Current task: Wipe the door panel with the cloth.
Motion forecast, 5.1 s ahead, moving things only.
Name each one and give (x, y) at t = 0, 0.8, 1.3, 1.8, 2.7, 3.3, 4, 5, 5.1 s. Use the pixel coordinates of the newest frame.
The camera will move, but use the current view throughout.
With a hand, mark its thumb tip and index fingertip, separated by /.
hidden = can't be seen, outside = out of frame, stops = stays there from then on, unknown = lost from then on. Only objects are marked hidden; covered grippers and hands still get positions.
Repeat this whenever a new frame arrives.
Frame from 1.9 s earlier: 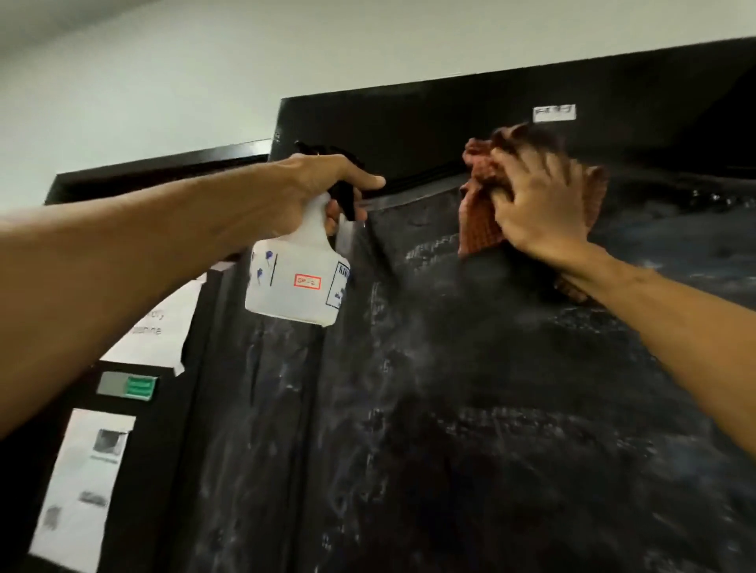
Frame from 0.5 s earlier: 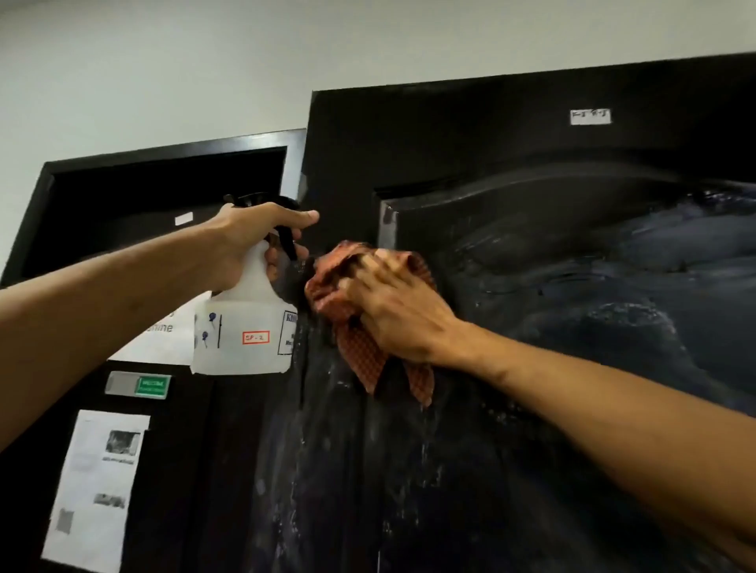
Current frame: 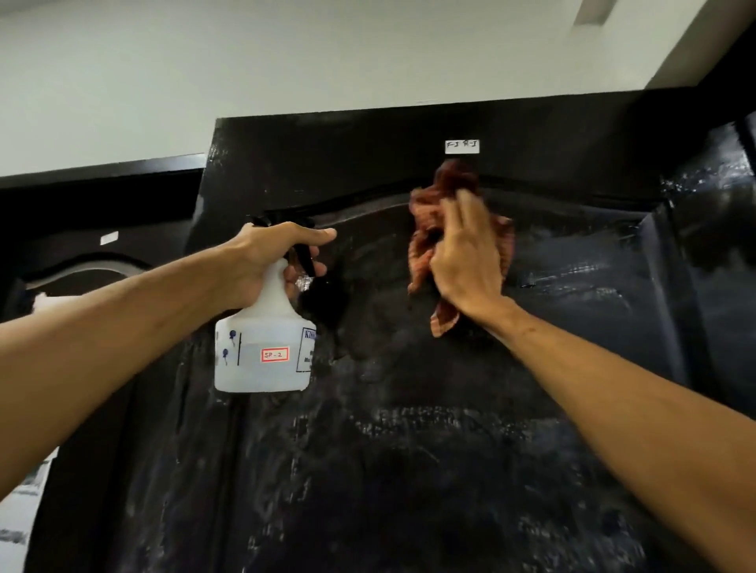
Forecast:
white spray bottle with black trigger: (267, 333) (538, 336) (631, 341) (597, 362) (586, 343) (587, 333) (573, 363) (579, 370) (581, 376)
red checkered cloth: (457, 240) (666, 276) (743, 280) (741, 325) (697, 254) (713, 225) (615, 254) (730, 276) (740, 357)
left hand: (336, 235)/(316, 254) (616, 237)/(585, 256) (723, 242)/(678, 259) (677, 261)/(639, 279) (635, 250)/(617, 265) (633, 241)/(619, 257) (620, 258)/(587, 277) (622, 268)/(599, 283) (626, 272)/(599, 289)
right hand: (451, 238)/(450, 207) (645, 267)/(639, 235) (725, 274)/(716, 233) (720, 321)/(702, 274) (685, 260)/(654, 229) (704, 224)/(676, 196) (610, 264)/(568, 231) (704, 282)/(697, 245) (718, 370)/(681, 331)

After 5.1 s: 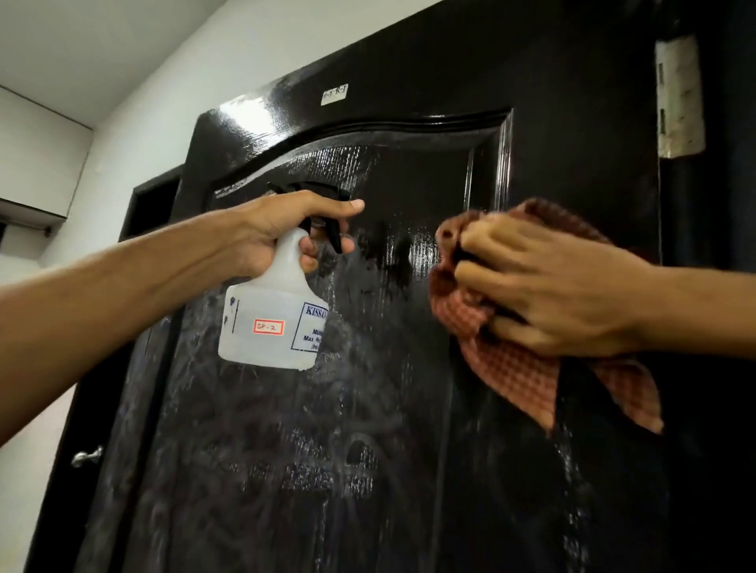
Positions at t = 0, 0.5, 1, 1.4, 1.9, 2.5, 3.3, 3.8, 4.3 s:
white spray bottle with black trigger: (276, 307) (254, 326) (161, 351) (111, 357) (60, 381) (41, 376) (60, 410) (127, 425) (208, 481)
red checkered cloth: (532, 307) (462, 229) (340, 260) (261, 287) (206, 296) (166, 308) (226, 334) (295, 364) (470, 303)
left hand: (365, 208)/(343, 228) (343, 228)/(325, 250) (236, 263)/(226, 280) (179, 284)/(178, 296) (131, 308)/(128, 321) (99, 307)/(101, 320) (127, 328)/(135, 346) (203, 331)/(206, 339) (322, 366)/(310, 387)
right hand: (483, 319)/(466, 274) (428, 233)/(412, 194) (315, 269)/(315, 235) (249, 303)/(228, 273) (187, 301)/(191, 283) (141, 325)/(135, 298) (205, 353)/(208, 330) (284, 374)/(275, 347) (449, 309)/(437, 252)

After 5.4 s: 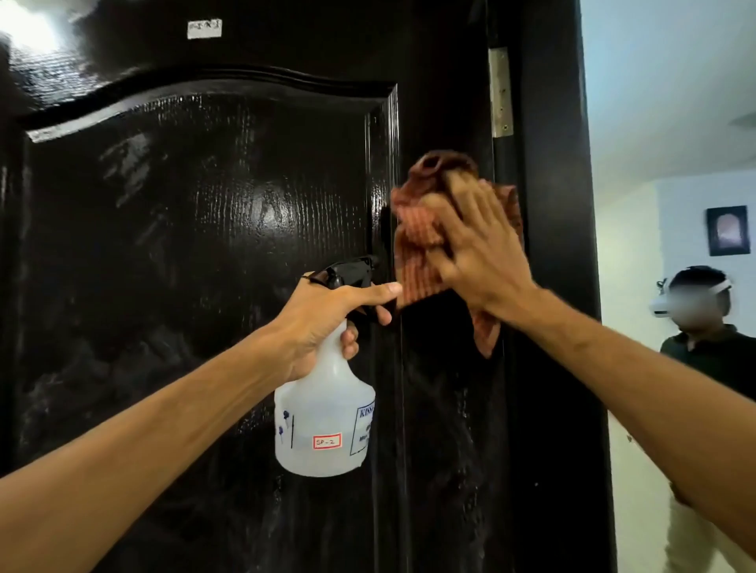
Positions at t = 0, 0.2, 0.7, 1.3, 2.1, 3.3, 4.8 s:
white spray bottle with black trigger: (326, 409) (334, 408) (233, 495) outside outside outside outside
red checkered cloth: (455, 236) (453, 295) (393, 391) (244, 332) (31, 352) outside (50, 464)
left hand: (400, 294)/(391, 304) (404, 297)/(394, 308) (315, 358)/(302, 381) (95, 394)/(89, 414) outside outside outside
right hand: (430, 247)/(429, 201) (428, 306)/(418, 257) (380, 404)/(350, 361) (220, 348)/(203, 299) (2, 371)/outside outside (29, 489)/(30, 450)

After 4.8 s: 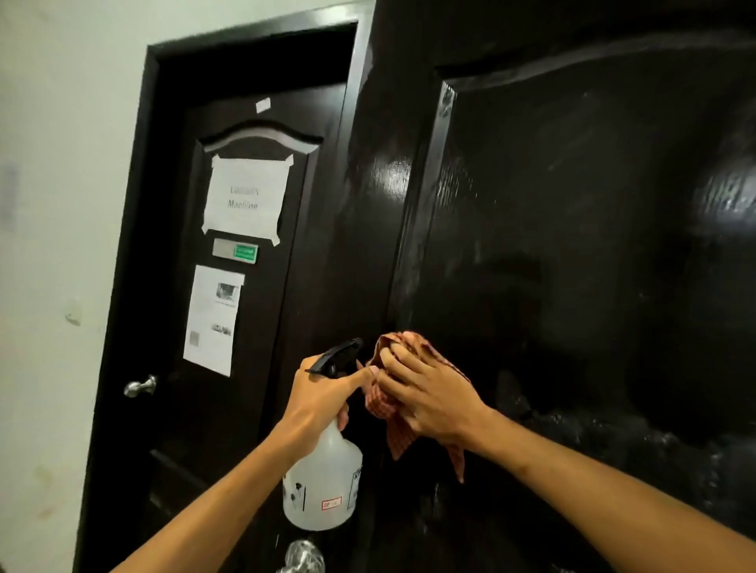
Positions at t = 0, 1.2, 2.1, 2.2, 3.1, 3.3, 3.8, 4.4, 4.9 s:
white spray bottle with black trigger: (323, 468) (296, 280) (408, 181) (431, 169) (554, 162) (534, 162) (446, 162) (573, 166) (630, 174)
red checkered cloth: (413, 393) (378, 187) (525, 84) (556, 87) (683, 74) (739, 78) (539, 100) outside outside
left hand: (374, 370)/(364, 379) (333, 199)/(328, 209) (475, 88)/(467, 99) (500, 74)/(490, 86) (664, 56)/(619, 62) (629, 75)/(608, 86) (535, 60)/(499, 73) (684, 63)/(657, 75) (744, 66)/(721, 68)
right hand: (405, 412)/(390, 375) (365, 196)/(350, 156) (502, 87)/(520, 48) (538, 88)/(551, 45) (660, 62)/(685, 28) (718, 70)/(754, 37) (514, 94)/(525, 59) (745, 76)/outside (708, 89)/(736, 28)

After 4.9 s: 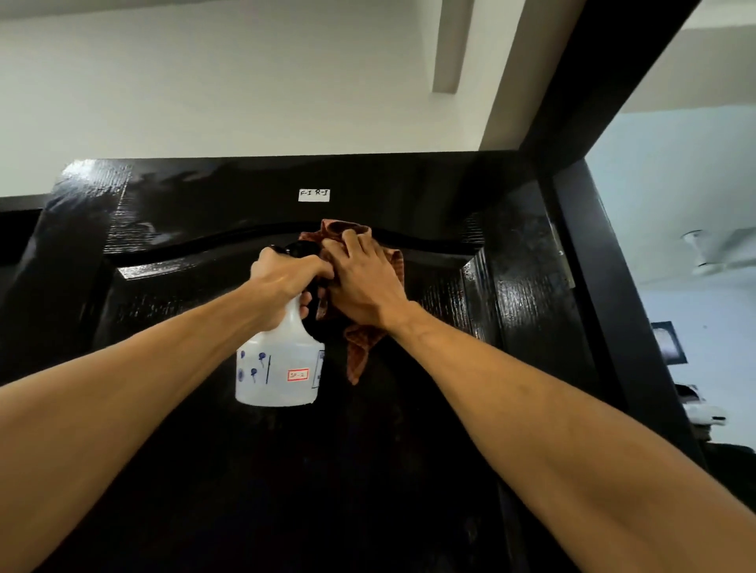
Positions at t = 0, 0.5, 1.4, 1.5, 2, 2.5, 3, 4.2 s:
white spray bottle with black trigger: (281, 356) (374, 350) outside outside outside outside outside outside
red checkered cloth: (358, 281) (480, 290) (417, 411) (401, 403) (148, 406) (309, 462) (464, 524) outside
left hand: (330, 273)/(320, 273) (433, 281)/(421, 286) (289, 438)/(282, 444) (249, 433)/(242, 441) (43, 447)/(34, 464) (128, 503)/(121, 506) (273, 557)/outside outside
right hand: (322, 286)/(331, 247) (456, 278)/(463, 257) (391, 416)/(395, 353) (368, 400)/(387, 345) (109, 426)/(122, 361) (291, 474)/(283, 403) (428, 513)/(465, 459) outside

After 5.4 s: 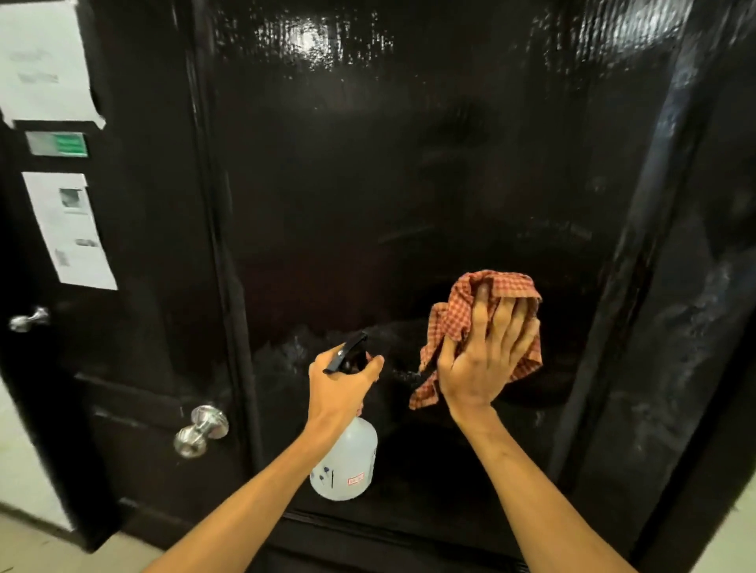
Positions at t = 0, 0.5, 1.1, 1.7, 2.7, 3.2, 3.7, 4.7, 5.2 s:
white spray bottle with black trigger: (345, 449) (195, 493) (196, 520) (331, 501) (512, 517) (574, 495) (569, 456) (578, 409) (583, 416)
red checkered cloth: (482, 331) (296, 315) (316, 449) (451, 362) (605, 461) (643, 434) (678, 351) (663, 274) (662, 297)
left hand: (378, 358)/(367, 360) (233, 391)/(219, 398) (234, 419)/(220, 421) (365, 413)/(358, 417) (556, 435)/(547, 440) (628, 407)/(619, 417) (627, 364)/(609, 371) (618, 302)/(595, 314) (630, 293)/(606, 305)
right hand: (455, 323)/(491, 285) (286, 331)/(268, 288) (343, 478)/(309, 440) (444, 379)/(429, 330) (580, 449)/(635, 427) (614, 424)/(660, 401) (644, 339)/(701, 305) (616, 272)/(647, 217) (614, 303)/(617, 245)

